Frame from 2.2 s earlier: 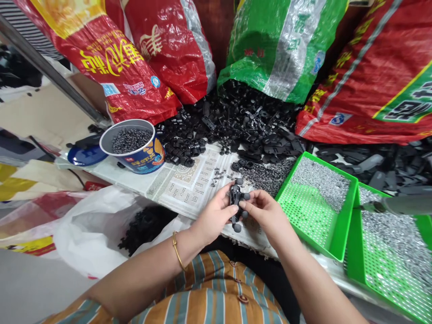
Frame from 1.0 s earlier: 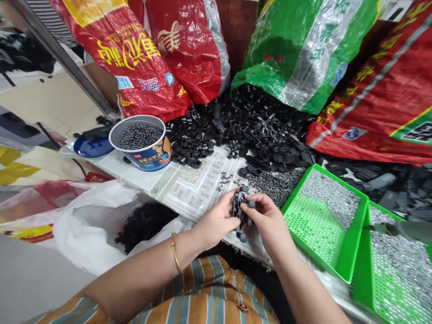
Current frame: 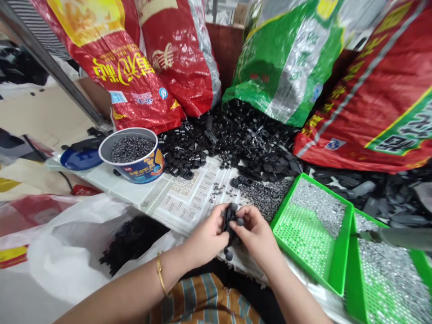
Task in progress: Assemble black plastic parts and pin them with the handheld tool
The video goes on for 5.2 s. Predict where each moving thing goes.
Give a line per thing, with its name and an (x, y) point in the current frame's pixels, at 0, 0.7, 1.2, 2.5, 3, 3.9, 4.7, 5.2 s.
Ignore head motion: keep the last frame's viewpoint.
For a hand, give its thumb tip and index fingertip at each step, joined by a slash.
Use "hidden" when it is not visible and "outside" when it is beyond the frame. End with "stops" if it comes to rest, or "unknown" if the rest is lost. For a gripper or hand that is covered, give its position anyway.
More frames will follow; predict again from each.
black plastic wheeled assembly: (230, 225) (223, 216) (223, 214) (221, 202) (225, 207) (234, 208) (238, 218) (239, 223)
flat black plastic cover plate: hidden hidden (280, 167) (227, 208) (228, 212) hidden hidden hidden
left hand: (232, 234)/(233, 205) (225, 221)/(221, 199) (226, 218)/(221, 197) (223, 202)/(215, 192) (221, 201)/(218, 194) (225, 203)/(222, 198) (224, 216)/(224, 208) (227, 227)/(225, 223)
right hand: (233, 222)/(240, 216) (259, 178)/(254, 176) (279, 170)/(274, 166) (235, 212)/(239, 221) (234, 212)/(240, 222) (245, 214)/(243, 212) (250, 227)/(253, 221) (251, 231)/(252, 225)

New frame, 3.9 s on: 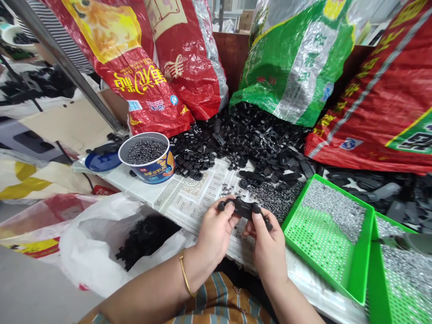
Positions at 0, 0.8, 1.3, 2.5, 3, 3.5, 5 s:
black plastic wheeled assembly: (244, 210) (248, 219) (249, 224) (251, 231) (265, 243) (267, 241) (269, 241)
grey electric screwdriver: (415, 243) (415, 243) (415, 243) (415, 243) (415, 243) outside outside
left hand: (234, 204)/(232, 199) (233, 216)/(234, 209) (237, 228)/(235, 224) (241, 236)/(237, 226) (259, 251)/(256, 251) (273, 239)/(268, 240) (273, 238)/(268, 241)
right hand: (254, 215)/(253, 214) (260, 229)/(263, 222) (261, 232)/(262, 226) (266, 239)/(266, 237) (289, 249)/(288, 238) outside outside/(416, 232)

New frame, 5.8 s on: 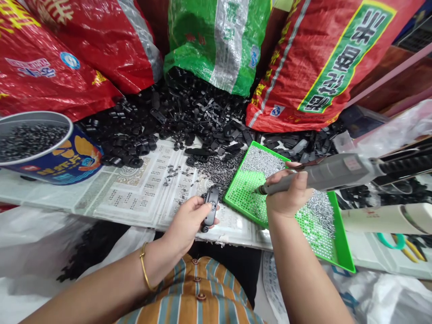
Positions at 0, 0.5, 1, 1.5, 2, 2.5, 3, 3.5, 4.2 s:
black plastic wheeled assembly: (210, 207) (211, 206) (210, 206) (211, 202) (212, 206) (209, 220) stops
grey electric screwdriver: (324, 174) (344, 188) (312, 188) (298, 196) (331, 187) (329, 189) (326, 188) (314, 188) (297, 195)
right hand: (304, 174)/(291, 167) (340, 186)/(300, 171) (291, 190)/(261, 176) (262, 203)/(240, 195) (291, 184)/(276, 155) (305, 189)/(284, 177) (304, 188)/(283, 176) (302, 189)/(265, 175) (266, 200)/(243, 194)

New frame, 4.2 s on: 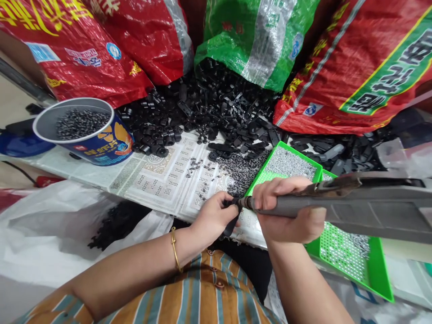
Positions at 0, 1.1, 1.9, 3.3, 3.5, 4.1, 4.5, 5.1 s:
black plastic wheeled assembly: (232, 216) (266, 196) (248, 193) (245, 200) (245, 201) (244, 199) (242, 200) (247, 209)
grey electric screwdriver: hidden (377, 187) (401, 204) hidden hidden hidden hidden hidden
left hand: (240, 206)/(236, 203) (257, 213)/(252, 209) (239, 203)/(237, 206) (240, 206)/(238, 210) (239, 206)/(237, 209) (239, 204)/(237, 208) (239, 207)/(237, 208) (249, 212)/(244, 213)
right hand: (320, 208)/(285, 197) (283, 183)/(293, 170) (342, 193)/(323, 184) (407, 202)/(331, 179) (394, 206)/(326, 180) (399, 208)/(328, 182) (373, 217)/(311, 203) outside/(356, 203)

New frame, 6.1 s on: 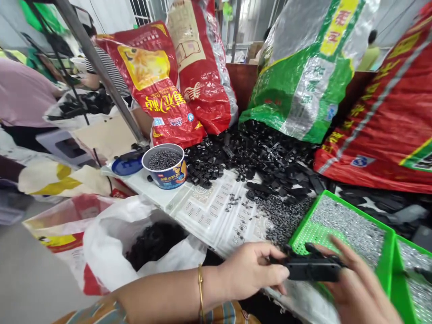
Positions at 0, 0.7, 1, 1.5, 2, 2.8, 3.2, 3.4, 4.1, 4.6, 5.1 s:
black plastic wheeled assembly: (309, 267) (228, 223) (236, 219) (243, 223) (243, 226) (244, 226) (244, 236) (246, 232) (266, 248) (303, 281) (305, 282)
small black plastic cap piece: hidden (248, 183) (256, 203) (253, 225) (252, 229) (253, 229) (254, 236) hidden hidden hidden hidden
left hand: (294, 277)/(286, 267) (226, 216)/(232, 219) (233, 211)/(239, 213) (247, 222)/(250, 215) (248, 226)/(249, 221) (251, 228)/(250, 217) (247, 224)/(249, 231) (247, 225)/(251, 223) (272, 243)/(273, 245) (310, 280)/(308, 283) (316, 282)/(309, 284)
right hand: (341, 265)/(332, 244) (256, 196)/(245, 190) (253, 206)/(255, 198) (257, 232)/(256, 221) (256, 240)/(250, 219) (256, 237)/(255, 220) (251, 247)/(254, 229) (248, 235)/(261, 242) outside unknown

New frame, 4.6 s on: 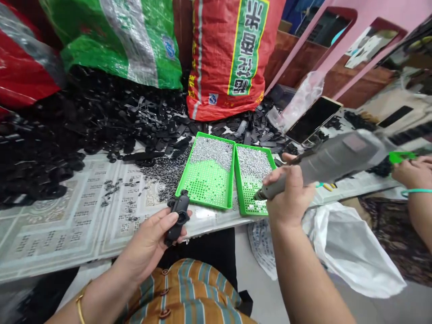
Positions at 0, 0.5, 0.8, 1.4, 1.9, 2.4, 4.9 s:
grey electric screwdriver: (327, 162) (327, 190) (323, 192) hidden (219, 200) (203, 209) (247, 141)
left hand: (178, 213)/(186, 213) (184, 210)/(189, 212) (184, 210)/(190, 212) (185, 210)/(188, 212) (184, 210)/(185, 211) (175, 210)/(176, 217) (102, 99)/(105, 113)
right hand: (293, 166)/(286, 159) (300, 193)/(286, 183) (296, 193)/(285, 181) (299, 194)/(251, 172) (240, 196)/(214, 177) (209, 213)/(195, 203) unknown

